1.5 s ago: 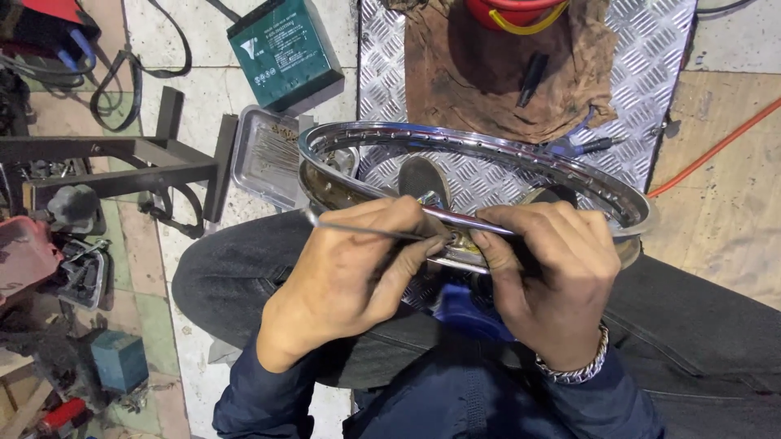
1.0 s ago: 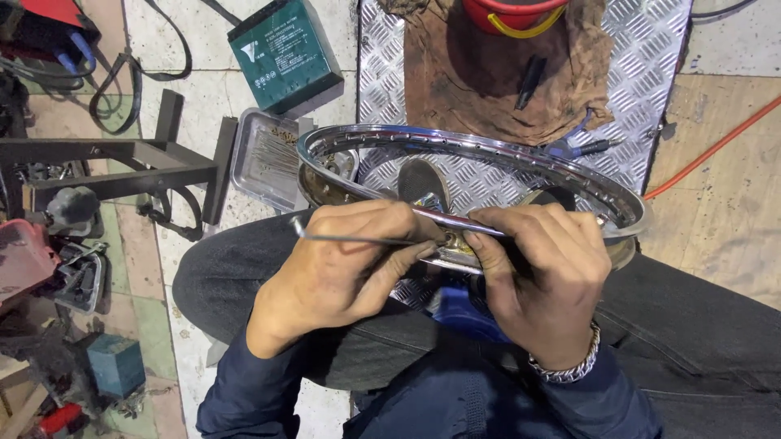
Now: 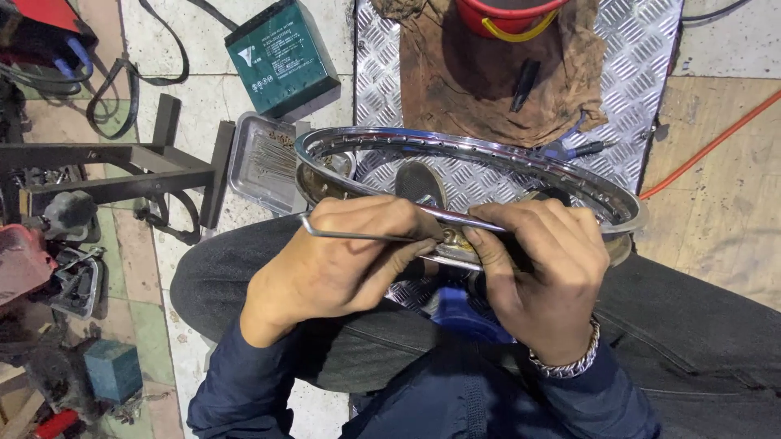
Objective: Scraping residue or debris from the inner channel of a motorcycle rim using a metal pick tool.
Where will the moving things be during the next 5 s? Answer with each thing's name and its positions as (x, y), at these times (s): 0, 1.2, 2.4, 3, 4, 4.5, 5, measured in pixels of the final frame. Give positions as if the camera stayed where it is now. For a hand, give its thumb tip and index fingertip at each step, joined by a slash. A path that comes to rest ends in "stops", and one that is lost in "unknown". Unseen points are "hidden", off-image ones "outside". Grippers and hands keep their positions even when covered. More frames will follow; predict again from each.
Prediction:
chrome motorcycle wheel rim: (467, 200) (461, 191) (464, 192) (440, 175) (484, 195) (498, 177) (507, 179)
thin metal spoke pick: (369, 237) (345, 249) (283, 204) (528, 223) outside (675, 306) (639, 329)
left hand: (430, 239)/(417, 243) (420, 238)/(424, 242) (385, 217)/(388, 212) (534, 233)/(548, 216) (484, 235)/(456, 106) (482, 230)/(465, 147) (496, 248)/(472, 164)
right hand: (471, 222)/(477, 216) (478, 214)/(486, 208) (489, 214)/(506, 200) (539, 221)/(566, 208) (725, 233)/(774, 250) (575, 253)/(594, 244) (566, 259)/(581, 259)

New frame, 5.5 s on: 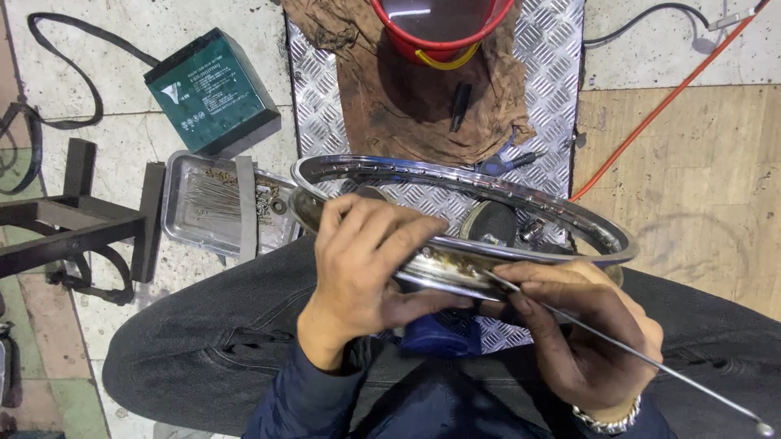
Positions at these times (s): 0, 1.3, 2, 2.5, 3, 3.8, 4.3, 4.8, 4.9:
chrome motorcycle wheel rim: (461, 226) (491, 241) (440, 231) (419, 216) (413, 215) (400, 182) (410, 194) (426, 204) (432, 205)
thin metal spoke pick: (628, 350) (609, 366) hidden hidden (490, 126) stops
folded black sandpaper: (460, 106) (460, 106) (460, 106) (469, 141) (466, 155) (450, 238) (459, 252) (475, 265) (487, 283)
left hand: (467, 301)/(441, 223) (449, 324)/(424, 229) (449, 170)/(422, 181) (461, 182)/(444, 177) (456, 192)/(445, 181) (454, 179)/(428, 172) (459, 208)/(443, 197) (467, 227)/(456, 200) (457, 221)/(445, 198)
right hand: (516, 296)/(526, 291) (497, 326)/(497, 322) (474, 140)/(491, 127) (466, 119)/(462, 119) (484, 307)/(480, 281) (439, 264)/(436, 247) (437, 269)/(438, 256) (449, 281)/(441, 270) (459, 300)/(454, 280)

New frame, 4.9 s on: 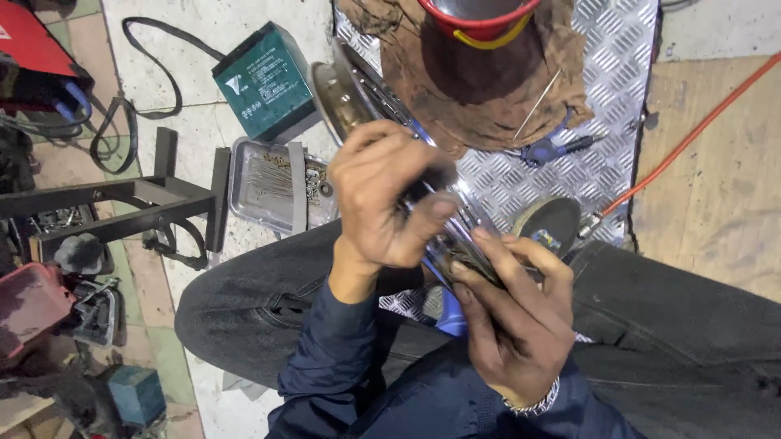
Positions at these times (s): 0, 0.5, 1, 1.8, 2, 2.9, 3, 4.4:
chrome motorcycle wheel rim: (425, 189) (431, 193) (431, 198) (408, 207) (408, 202) (421, 201) (419, 192) (442, 200)
left hand: (441, 205)/(450, 182) (450, 212)/(455, 181) (452, 226)/(459, 177) (380, 149)/(427, 139) (377, 158)/(429, 149) (389, 138)/(439, 133) (370, 118)/(422, 119) (384, 135)/(434, 136)
right hand: (462, 282)/(459, 263) (465, 281)/(464, 262) (467, 276)/(457, 257) (435, 314)/(437, 248) (433, 330)/(446, 262) (433, 346)/(458, 275) (419, 339)/(446, 258) (422, 346)/(455, 271)

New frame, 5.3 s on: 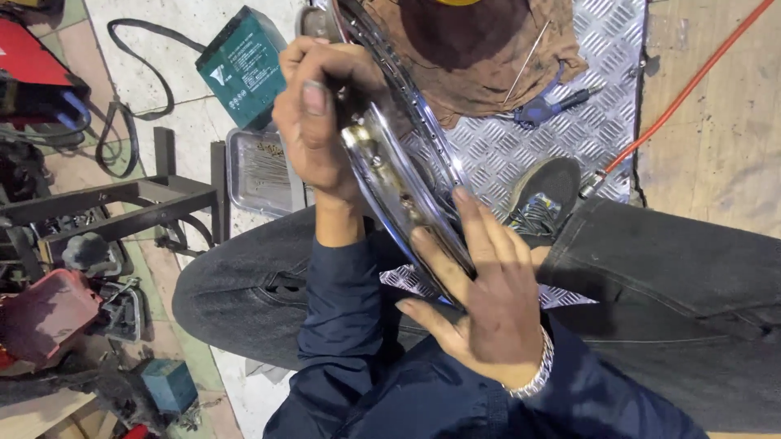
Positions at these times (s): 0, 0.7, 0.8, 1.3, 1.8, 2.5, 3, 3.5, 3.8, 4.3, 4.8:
chrome motorcycle wheel rim: (393, 152) (386, 164) (388, 165) (392, 154) (393, 162) (392, 166) (398, 166) (408, 178) (400, 181) stops
left hand: (315, 87)/(375, 92) (318, 108)/(381, 104) (322, 118)/(385, 110) (329, 102)/(392, 104) (334, 118)/(393, 110) (336, 122)/(397, 106) (326, 104)/(388, 101) (345, 120)/(402, 114) (331, 126)/(392, 116) (331, 126)/(395, 116) (342, 134)/(405, 122)
right hand: (397, 302)/(418, 235) (402, 305)/(420, 239) (413, 318)/(429, 255) (387, 286)/(407, 212) (416, 319)/(440, 258) (390, 282)/(416, 214) (394, 291)/(419, 225) (405, 306)/(433, 242) (409, 312)/(431, 250) (392, 285)/(416, 223) (414, 310)/(437, 253)

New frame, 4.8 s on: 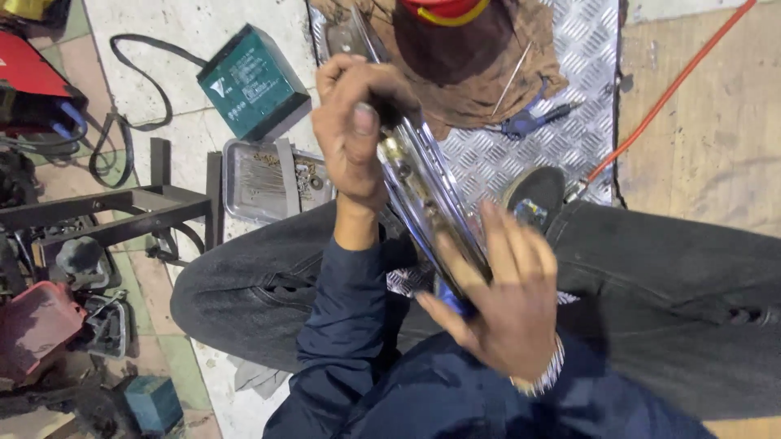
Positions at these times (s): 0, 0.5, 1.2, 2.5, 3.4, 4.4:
chrome motorcycle wheel rim: (409, 156) (403, 159) (408, 135) (363, 139) (375, 132) (377, 134)
thin metal spoke pick: (512, 79) (512, 79) (512, 79) (499, 293) (479, 290) (484, 290)
folded black sandpaper: hidden (492, 276) (558, 45) (523, 38) stops
left hand: (364, 110)/(417, 109) (309, 85)/(374, 81) (295, 77)/(361, 83) (295, 85)/(355, 86) (303, 76)/(356, 81) (308, 81)/(354, 87)
right hand: (417, 294)/(441, 237) (489, 296)/(479, 276) (539, 46)/(570, 21) (459, 258)/(476, 259) (439, 243)/(451, 238) (436, 244)/(446, 244)

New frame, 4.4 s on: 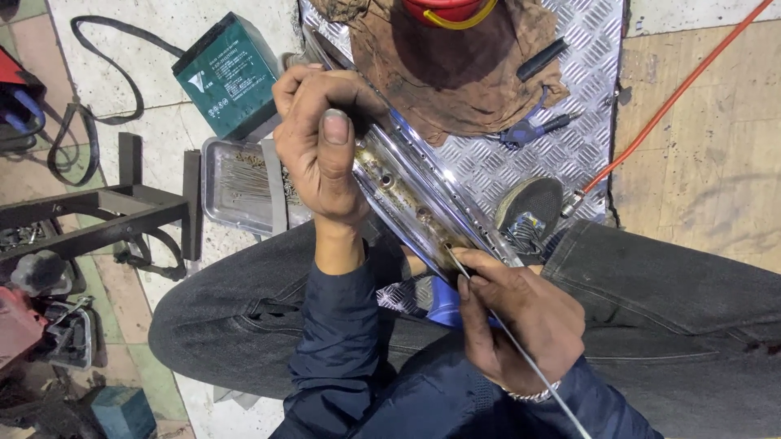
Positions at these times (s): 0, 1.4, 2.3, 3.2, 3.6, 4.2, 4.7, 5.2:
chrome motorcycle wheel rim: (405, 174) (420, 179) (412, 179) (413, 180) (419, 181) (418, 179) (427, 179) (409, 190)
thin metal spoke pick: (522, 349) (555, 357) (532, 358) (542, 358) (526, 359) (548, 353) (556, 358) (544, 362)
left hand: (334, 118)/(377, 117) (336, 116)/(378, 112) (339, 120)/(381, 119) (336, 118)/(378, 114) (339, 120)/(378, 113) (334, 116)/(374, 112) (336, 118)/(376, 114) (342, 136)/(384, 126)
right hand: (460, 287)/(471, 287) (468, 282)/(476, 289) (463, 286)/(476, 291) (466, 286)/(479, 295) (464, 280)/(470, 288) (469, 280)/(482, 289) (472, 283)/(478, 284) (473, 290)/(491, 288)

